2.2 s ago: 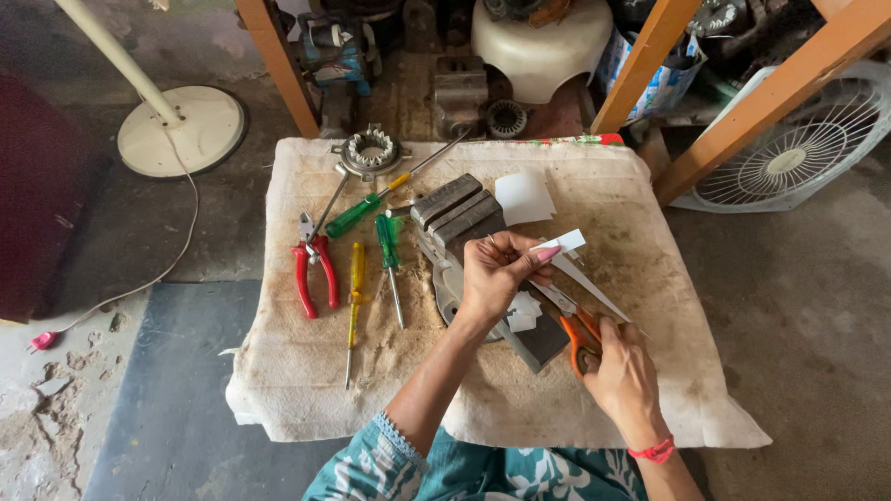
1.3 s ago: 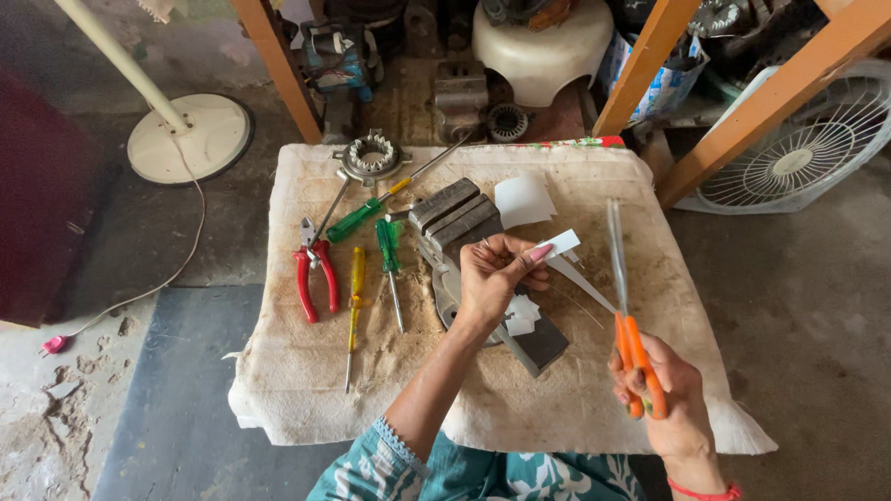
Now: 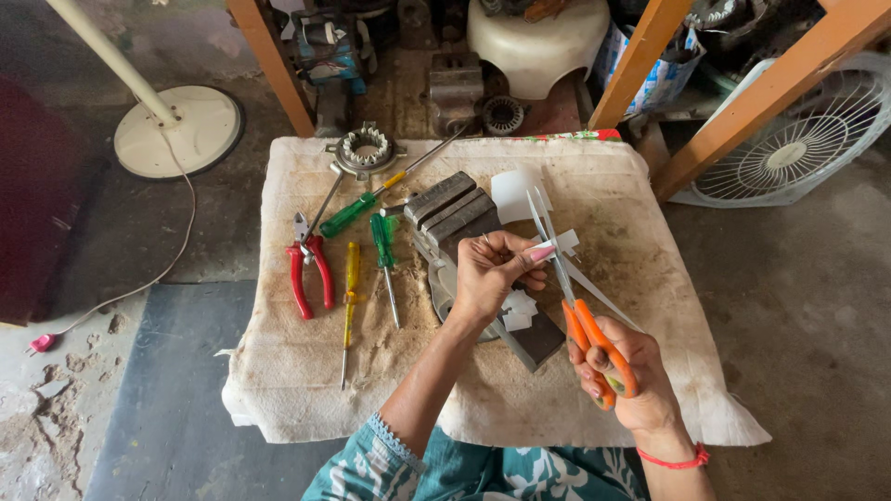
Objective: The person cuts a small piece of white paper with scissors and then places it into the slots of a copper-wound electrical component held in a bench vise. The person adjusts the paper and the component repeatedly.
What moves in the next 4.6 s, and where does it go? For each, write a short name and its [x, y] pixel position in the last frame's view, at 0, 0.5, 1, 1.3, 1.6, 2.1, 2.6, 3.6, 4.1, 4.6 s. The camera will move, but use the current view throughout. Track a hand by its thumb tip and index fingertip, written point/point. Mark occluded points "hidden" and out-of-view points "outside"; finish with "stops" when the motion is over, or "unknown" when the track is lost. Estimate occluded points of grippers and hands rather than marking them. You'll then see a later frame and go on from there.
orange-handled scissors: [571, 301] [573, 304] [573, 309] [576, 312] [587, 308] [562, 268] stops
small white paper strip: [553, 245] [555, 248] [555, 249] [555, 251] [536, 253] [526, 245] [525, 254] [528, 304] stops
left hand: [537, 250]/[539, 248] [534, 253]/[536, 251] [537, 254]/[539, 252] [538, 255]/[541, 255] [533, 249]/[536, 249] [524, 241]/[526, 244] [524, 252]/[529, 251] [515, 325]/[513, 312] [519, 334]/[511, 306] [518, 354]/[488, 324]
right hand: [595, 350]/[568, 326] [594, 364]/[583, 348] [590, 364]/[585, 352] [590, 363]/[584, 353] [596, 346]/[593, 345] [575, 286]/[591, 281] [532, 275]/[541, 265] [538, 302]/[543, 302] stops

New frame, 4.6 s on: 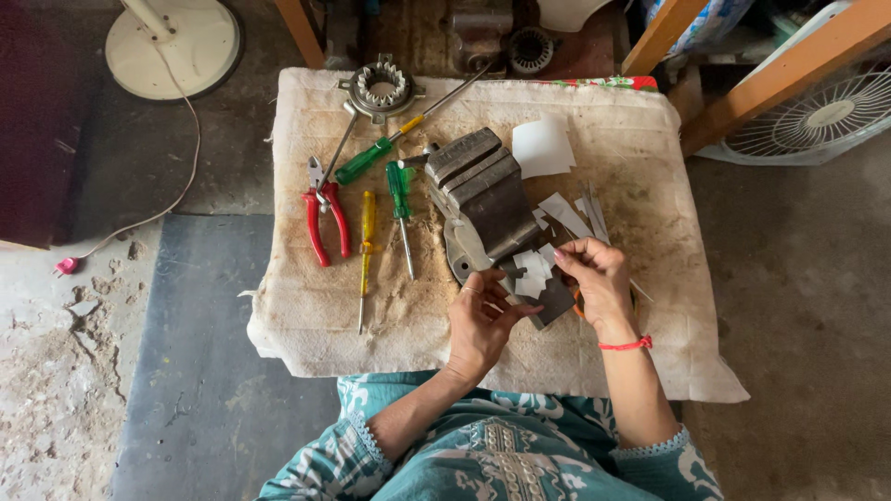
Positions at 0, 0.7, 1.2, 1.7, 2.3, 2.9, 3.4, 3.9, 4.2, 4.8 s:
bunch of small white paper pieces: [530, 274] [527, 272] [530, 274] [536, 274] [538, 271] [539, 273] [529, 283] [509, 286] [504, 287] [414, 235]
left hand: [532, 309]/[505, 279] [532, 297]/[512, 269] [533, 299]/[515, 264] [528, 289]/[519, 263] [531, 289]/[521, 261] [529, 290]/[514, 273] [523, 288]/[503, 283] [516, 287]/[511, 285] [511, 287]/[507, 287] [419, 239]/[406, 219]
right hand: [556, 254]/[558, 254] [544, 259]/[544, 256] [539, 271]/[539, 248] [535, 299]/[534, 257] [545, 281]/[538, 254] [545, 282]/[543, 258] [537, 294]/[537, 264] [516, 295]/[520, 280] [512, 295]/[513, 275] [508, 262]/[519, 261]

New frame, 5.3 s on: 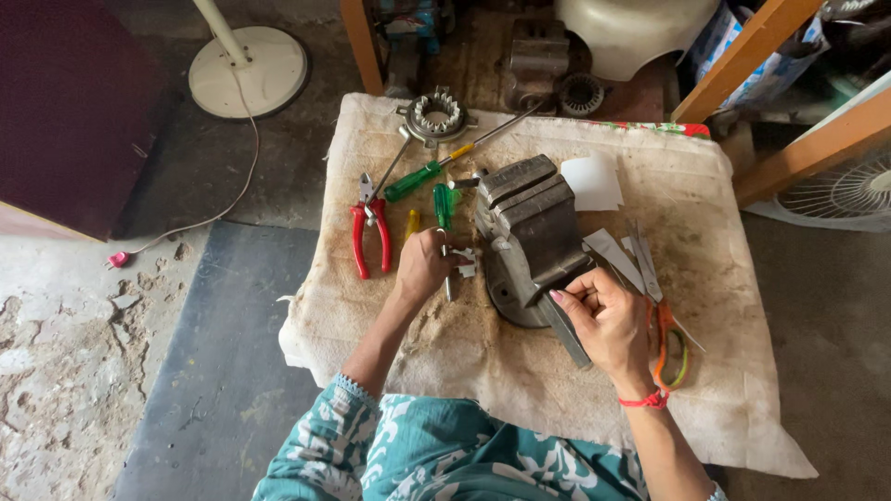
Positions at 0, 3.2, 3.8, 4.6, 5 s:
left hand: [463, 254]/[464, 242] [584, 178]/[553, 180] [558, 122]/[556, 119] [458, 121]/[482, 101] [468, 115]/[480, 91]

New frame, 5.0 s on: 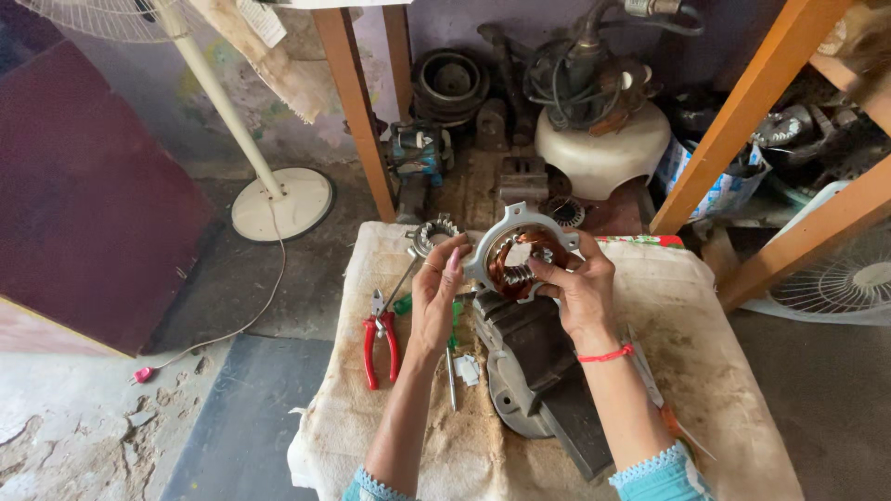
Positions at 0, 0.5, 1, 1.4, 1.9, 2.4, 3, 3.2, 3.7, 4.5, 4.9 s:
copper-wound motor stator: [522, 256] [520, 266] [519, 281] [522, 287] [522, 285] [522, 263] [525, 267] [523, 271] [526, 276] [513, 277] [512, 276]
left hand: [454, 253]/[465, 233] [516, 233]/[506, 213] [512, 253]/[511, 237] [518, 263]/[513, 243] [513, 263]/[509, 247] [524, 234]/[515, 220] [526, 241]/[515, 226] [528, 245]/[515, 233] [533, 250]/[519, 238] [526, 245]/[516, 234] [477, 220]/[477, 221]
right hand: [534, 263]/[554, 232] [526, 280]/[549, 240] [553, 270]/[564, 226] [531, 202]/[521, 224] [582, 278]/[575, 259] [559, 249]/[556, 250] [561, 250]/[555, 250] [558, 250]/[552, 251] [559, 254]/[552, 252] [460, 309]/[553, 249] [473, 297]/[546, 246]

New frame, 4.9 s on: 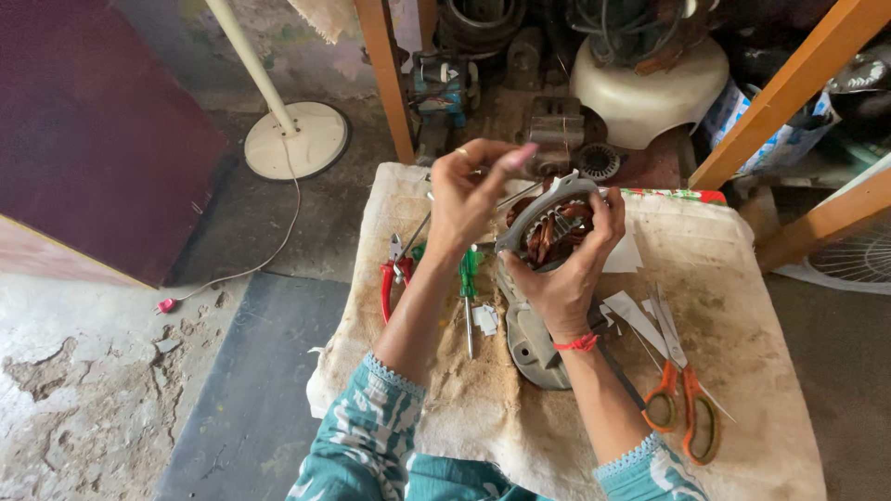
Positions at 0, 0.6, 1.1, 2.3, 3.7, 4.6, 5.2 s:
left hand: [514, 161]/[513, 162] [536, 219]/[536, 232] [556, 219]/[557, 229] [542, 231]/[553, 218] [545, 190]/[557, 203] [542, 241]/[554, 211] [536, 205]/[533, 197]
right hand: [503, 248]/[596, 194] [503, 249]/[597, 197] [502, 253]/[594, 199] [507, 250]/[599, 202] [510, 246]/[606, 197] [510, 249]/[610, 199] [512, 252]/[618, 200]

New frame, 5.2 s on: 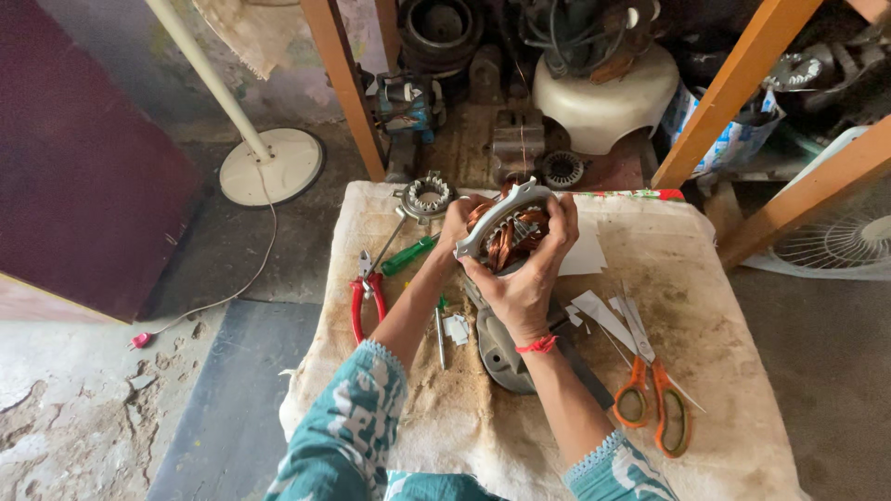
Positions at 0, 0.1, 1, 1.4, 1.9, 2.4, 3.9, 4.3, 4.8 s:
left hand: [493, 213]/[491, 206] [458, 198]/[457, 200] [473, 273]/[453, 242] [486, 281]/[449, 232] [539, 279]/[486, 236] [536, 278]/[476, 223] [520, 266]/[477, 229] stops
right hand: [461, 256]/[553, 201] [460, 256]/[560, 201] [503, 326]/[549, 312] [530, 310]/[575, 274] [554, 271]/[553, 192] [556, 260]/[529, 200] [529, 263]/[533, 262] [525, 264]/[527, 230] [527, 265]/[530, 219]

